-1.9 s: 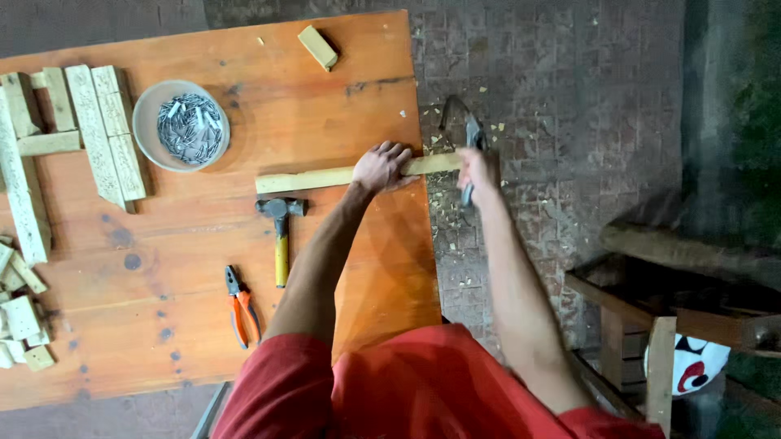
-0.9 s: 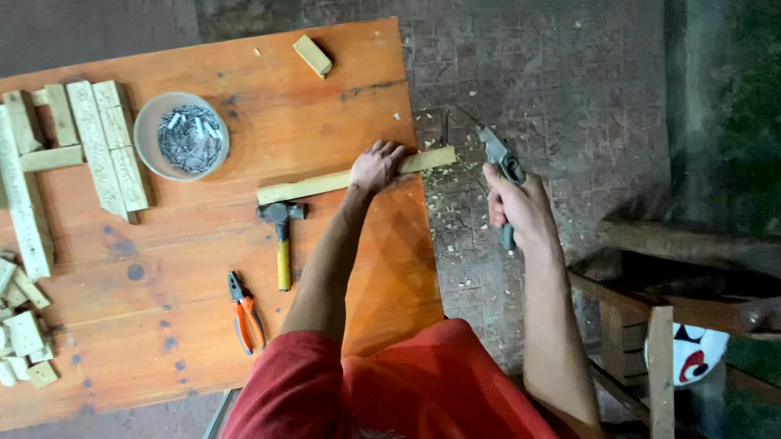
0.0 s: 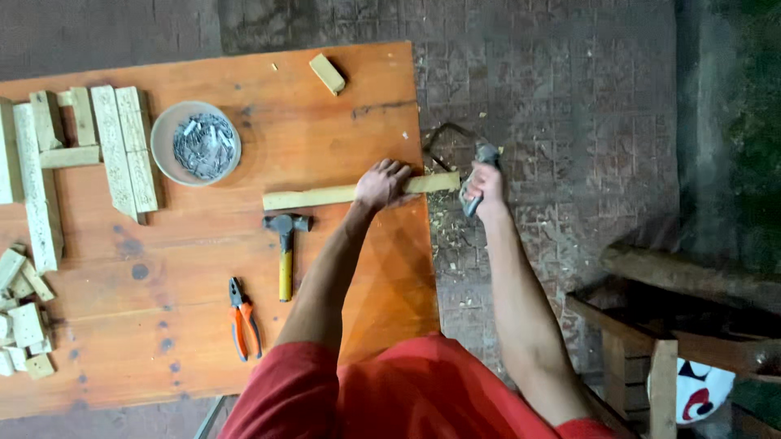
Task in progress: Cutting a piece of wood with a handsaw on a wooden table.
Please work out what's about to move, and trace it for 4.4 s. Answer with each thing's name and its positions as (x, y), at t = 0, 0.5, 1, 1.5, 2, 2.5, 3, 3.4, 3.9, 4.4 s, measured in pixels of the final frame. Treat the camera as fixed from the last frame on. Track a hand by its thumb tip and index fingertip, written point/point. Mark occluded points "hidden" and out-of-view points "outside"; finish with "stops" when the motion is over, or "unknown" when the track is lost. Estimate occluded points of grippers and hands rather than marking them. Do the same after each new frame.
grey-handled hacksaw: (477, 159) (504, 172) (501, 208) (469, 154) (492, 217) (473, 153) (483, 193) (485, 185) (479, 175) (488, 209)
left hand: (414, 199)/(409, 174) (412, 197)/(406, 173) (414, 194)/(405, 172) (407, 198)/(405, 171) (413, 199)/(409, 174) (415, 197)/(407, 175) (410, 183)/(406, 168) (410, 192)/(407, 170) stops
right hand: (472, 162)/(484, 179) (497, 188)/(511, 211) (487, 243)/(499, 272) (454, 181)/(458, 198) (480, 259)/(482, 289) (457, 186)/(460, 205) (498, 235)/(479, 266) (510, 223)/(482, 252) (497, 215)/(475, 245) (510, 249)/(487, 278)

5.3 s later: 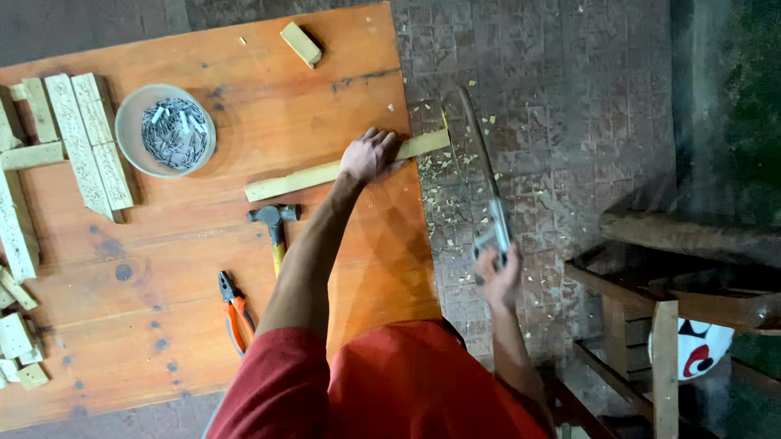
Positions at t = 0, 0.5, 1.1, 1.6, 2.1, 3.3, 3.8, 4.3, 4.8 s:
grey-handled hacksaw: (492, 193) (470, 136) (472, 124) (472, 139) (468, 123) (468, 146) (462, 120) (478, 174) (465, 121)
left hand: (394, 170)/(394, 143) (396, 171)/(395, 140) (394, 174)/(394, 145) (396, 167)/(392, 140) (394, 163)/(389, 137) (387, 152)/(391, 133) (391, 172)/(395, 138) (397, 171)/(393, 140) (398, 167)/(390, 141)
right hand: (526, 238)/(499, 272) (491, 169)/(469, 200) (497, 147)/(472, 179) (498, 169)/(473, 203) (490, 156)/(469, 189) (490, 177)/(469, 210) (473, 138)/(464, 166) (496, 221)/(478, 256) (481, 141)/(461, 176)

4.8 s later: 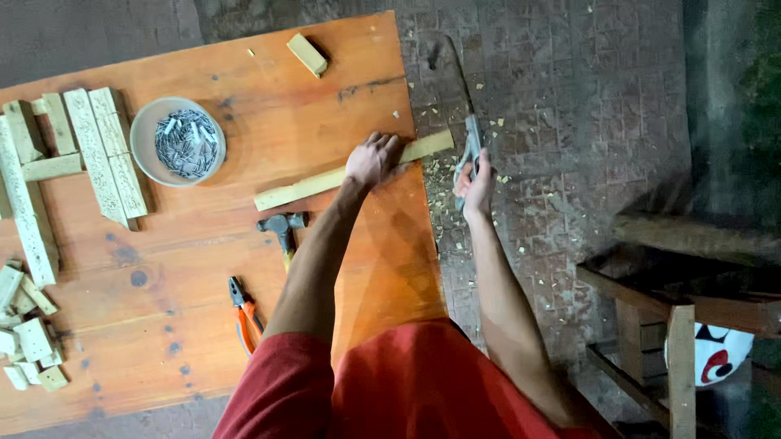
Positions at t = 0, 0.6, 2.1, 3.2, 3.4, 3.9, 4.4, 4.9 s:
grey-handled hacksaw: (470, 124) (489, 162) (487, 171) (470, 176) (494, 199) (505, 188) (495, 172) (495, 181)
left hand: (404, 170)/(396, 145) (413, 185)/(408, 158) (412, 176)/(401, 158) (407, 178)/(403, 160) (408, 180)/(401, 156) (416, 180)/(404, 154) (408, 184)/(392, 159) (407, 181)/(393, 160)
right hand: (486, 144)/(466, 180) (522, 176)/(497, 212) (510, 195)/(487, 219) (486, 200)/(471, 226) (510, 222)/(493, 253) (496, 234)/(495, 265) (491, 216)/(491, 240) (489, 228)/(488, 259)

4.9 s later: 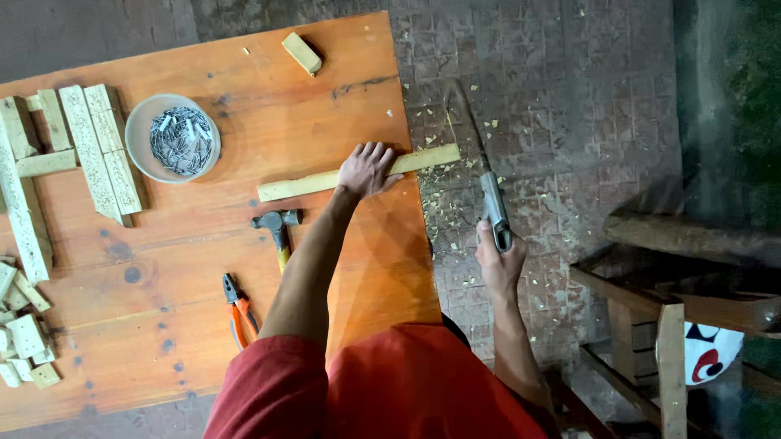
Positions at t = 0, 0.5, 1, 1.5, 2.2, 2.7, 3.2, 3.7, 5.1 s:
grey-handled hacksaw: (486, 176) (496, 183) (490, 181) (487, 181) (474, 127) (472, 136) (482, 160) (458, 111) (478, 166)
left hand: (401, 177)/(388, 157) (398, 177)/(386, 155) (405, 175)/(392, 147) (407, 171)/(393, 152) (406, 175)/(398, 157) (406, 172)/(395, 156) (407, 173)/(395, 154) (406, 177)/(396, 159) (397, 153)/(378, 150)
right hand: (480, 222)/(479, 252) (491, 231)/(487, 267) (482, 233)/(481, 262) (478, 231)/(477, 265) (464, 160)/(472, 171) (461, 178)/(462, 192) (475, 206)/(477, 225) (451, 128)/(456, 142) (499, 185)/(481, 232)

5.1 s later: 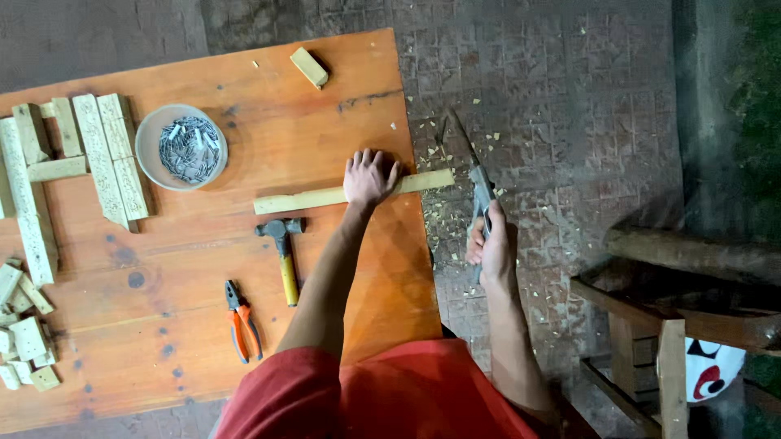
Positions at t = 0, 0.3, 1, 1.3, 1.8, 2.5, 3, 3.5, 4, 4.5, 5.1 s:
grey-handled hacksaw: (477, 180) (476, 165) (469, 157) (469, 158) (464, 158) (457, 142) (479, 169) (450, 131) (464, 151) (475, 168) (456, 139)
left hand: (399, 165)/(381, 162) (412, 188)/(396, 168) (410, 191)/(394, 172) (409, 191)/(396, 170) (411, 190)/(408, 167) (408, 192)/(409, 168) (406, 190)/(407, 165) (409, 191)/(409, 168) (406, 186)/(408, 161) (407, 188)/(407, 165) (410, 193)/(409, 168)
right hand: (498, 199)/(479, 245) (495, 179)/(479, 226) (483, 143)/(474, 189) (477, 137)/(474, 185) (458, 184)/(460, 205) (453, 166)/(452, 182) (472, 188)/(474, 215) (443, 141)/(444, 159) (453, 190)/(461, 197) (469, 203)/(467, 228) (449, 183)/(451, 188)

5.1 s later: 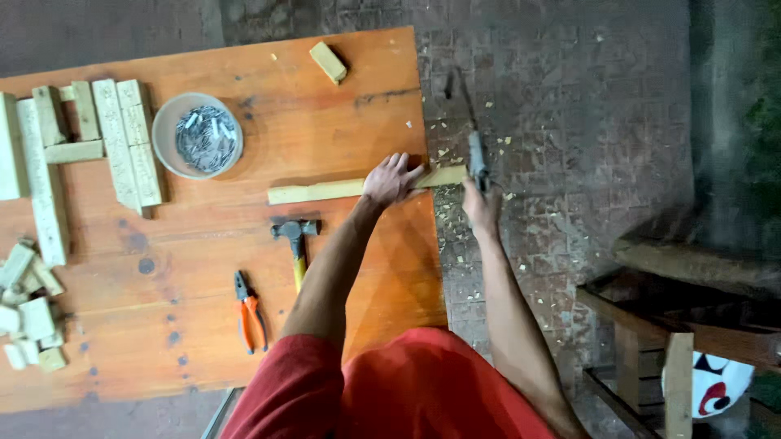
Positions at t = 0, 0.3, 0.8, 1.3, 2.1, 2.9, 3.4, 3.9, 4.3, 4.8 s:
grey-handled hacksaw: (473, 139) (486, 191) (486, 163) (484, 181) (472, 127) (476, 137) (485, 169) (469, 141) (478, 140) (515, 189)
right hand: (464, 183)/(466, 189) (473, 240)/(473, 263) (478, 195)/(483, 221) (498, 219)/(481, 255) (480, 141)/(469, 176) (484, 143)/(470, 179) (496, 205)/(476, 238) (473, 157)/(459, 188) (483, 157)/(472, 189) (517, 226)/(512, 256)

